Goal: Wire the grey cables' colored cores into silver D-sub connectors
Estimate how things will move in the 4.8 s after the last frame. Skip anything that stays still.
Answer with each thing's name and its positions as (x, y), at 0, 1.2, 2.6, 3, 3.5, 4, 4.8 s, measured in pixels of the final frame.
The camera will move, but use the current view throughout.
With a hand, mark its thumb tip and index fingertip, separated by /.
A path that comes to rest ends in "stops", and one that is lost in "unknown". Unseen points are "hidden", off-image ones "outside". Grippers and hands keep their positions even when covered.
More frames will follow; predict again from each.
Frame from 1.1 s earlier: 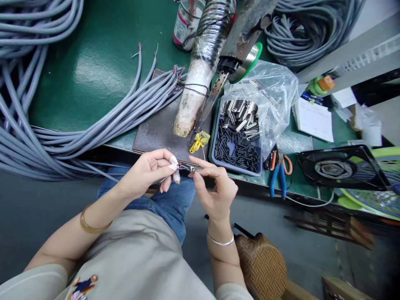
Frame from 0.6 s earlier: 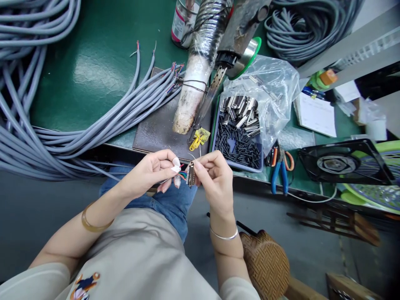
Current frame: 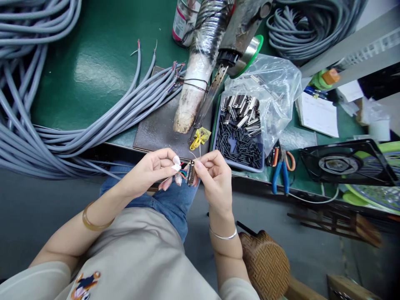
grey multi-core cable: (164, 167) (163, 170) (168, 151) (169, 149) (168, 153) stops
silver D-sub connector: (191, 172) (188, 158) (190, 143) stops
left hand: (188, 167)/(177, 167) (181, 176)/(181, 174) (186, 149)/(180, 151) (185, 149)/(180, 149) (186, 149)/(178, 149) (184, 150)/(180, 151) (188, 152)/(180, 152)
right hand: (195, 161)/(200, 167) (191, 172)/(191, 172) (197, 155)/(196, 159) (194, 153)/(195, 158) (194, 155)/(195, 161) stops

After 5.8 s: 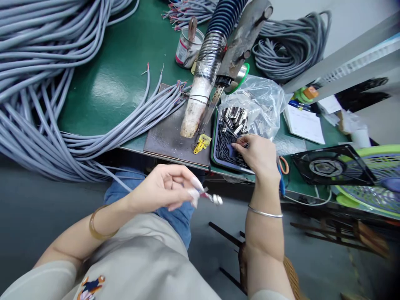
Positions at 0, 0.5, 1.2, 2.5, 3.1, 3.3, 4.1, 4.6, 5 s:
grey multi-core cable: (122, 183) (129, 184) (138, 181) (179, 175) (174, 175) (173, 173) (175, 156) stops
silver D-sub connector: (216, 199) (192, 164) (201, 161) (198, 165) (198, 162) (195, 159) (193, 147) stops
thin solder wire: hidden hidden (217, 111) (211, 154) hidden hidden hidden hidden hidden
left hand: (202, 195)/(198, 193) (187, 173)/(181, 167) (196, 171)/(190, 169) (187, 178)/(195, 170) (190, 175)/(190, 178) (191, 171)/(188, 174) (191, 155)/(185, 157) (189, 150)/(186, 153) (188, 151)/(186, 155)
right hand: (234, 143)/(237, 146) (232, 143)/(232, 143) (233, 146)/(233, 146) (198, 173)/(193, 173) (201, 166)/(195, 157) (198, 171)/(195, 162) (201, 160)/(203, 164) (201, 156)/(202, 160) (199, 156)/(201, 158)

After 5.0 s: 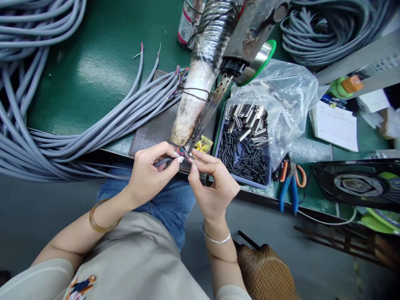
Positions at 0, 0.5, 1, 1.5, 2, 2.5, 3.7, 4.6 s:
grey multi-core cable: (162, 162) (161, 161) (162, 161) (161, 167) (119, 193) hidden hidden hidden
silver D-sub connector: (188, 154) (188, 153) (188, 152) (185, 155) (185, 201) hidden hidden hidden
grey multi-core cable: hidden hidden hidden hidden hidden (125, 97) (198, 211) (168, 179)
thin solder wire: hidden hidden hidden hidden hidden (234, 178) (245, 182) hidden
left hand: (178, 160)/(175, 164) (179, 159)/(177, 162) (177, 158)/(175, 162) (178, 164)/(178, 167) (175, 207)/(178, 213) (144, 112)/(148, 110) (200, 220)/(202, 216) (182, 184)/(178, 177)

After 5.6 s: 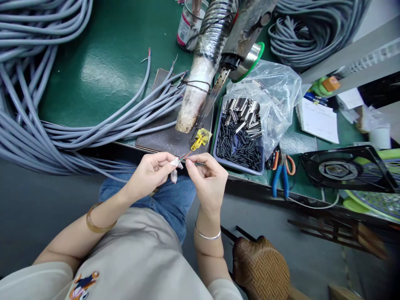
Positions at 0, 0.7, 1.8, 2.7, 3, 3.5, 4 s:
grey multi-core cable: (169, 164) (170, 168) (167, 169) (166, 173) (166, 174) (167, 175) (173, 175)
left hand: (187, 164)/(180, 169) (188, 168)/(183, 172) (185, 168)/(181, 177) (184, 172)/(184, 173) (184, 174)/(184, 176) (186, 175)/(187, 177) (186, 175)/(188, 176)
right hand: (187, 160)/(185, 164) (186, 163)/(187, 166) (183, 166)/(186, 170) (188, 166)/(185, 167) (189, 166)/(185, 167) (190, 169)/(186, 168) (194, 173)/(190, 169)

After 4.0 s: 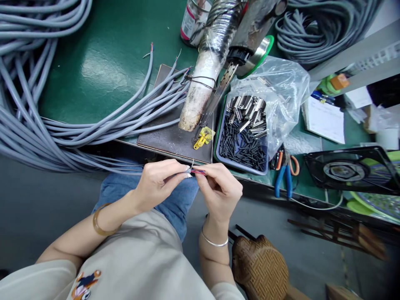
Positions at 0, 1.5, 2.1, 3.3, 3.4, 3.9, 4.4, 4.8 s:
grey multi-core cable: (175, 174) (189, 177) (175, 175) (135, 174) (137, 185) (153, 160) (165, 161) (172, 161)
silver D-sub connector: hidden hidden hidden hidden hidden hidden (306, 122) (222, 176)
thin solder wire: hidden (214, 152) hidden hidden (249, 148) (222, 107) (226, 123) (230, 145)
left hand: (188, 174)/(191, 175) (190, 179)/(187, 185) (192, 176)/(189, 179) (185, 253)/(191, 284) (181, 284)/outside (164, 161)/(157, 161) (181, 161)/(168, 164) (191, 161)/(180, 165)
right hand: (197, 173)/(192, 169) (194, 176)/(192, 179) (191, 171)/(192, 174) unknown

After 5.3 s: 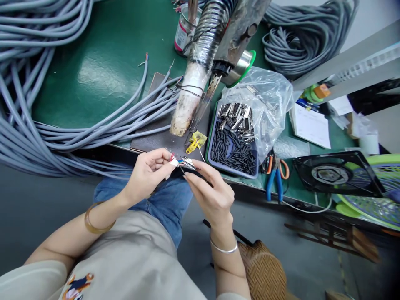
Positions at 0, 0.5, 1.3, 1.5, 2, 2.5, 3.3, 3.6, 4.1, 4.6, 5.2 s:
grey multi-core cable: (162, 164) (164, 167) (163, 170) (165, 162) (168, 154) (167, 153) (166, 155) (166, 154) (167, 152) (168, 154) (165, 157)
silver D-sub connector: (189, 164) (195, 161) (194, 161) (191, 157) (191, 150) (190, 148) (188, 151) (188, 150) (188, 147) (189, 149) (186, 148)
left hand: (182, 163)/(172, 168) (186, 168)/(177, 172) (181, 168)/(176, 176) (182, 163)/(179, 170) (184, 155)/(179, 160) (184, 152)/(176, 157) (182, 152)/(179, 159) (183, 151)/(179, 158) (183, 148)/(177, 155) (183, 151)/(176, 158) (180, 154)/(178, 158)
right hand: (191, 178)/(184, 176) (193, 175)/(191, 173) (198, 173)/(200, 173) (195, 168)/(197, 170) (194, 159)/(195, 160) (194, 158)/(195, 159) (193, 160)/(195, 163) (192, 160)/(194, 162) stops

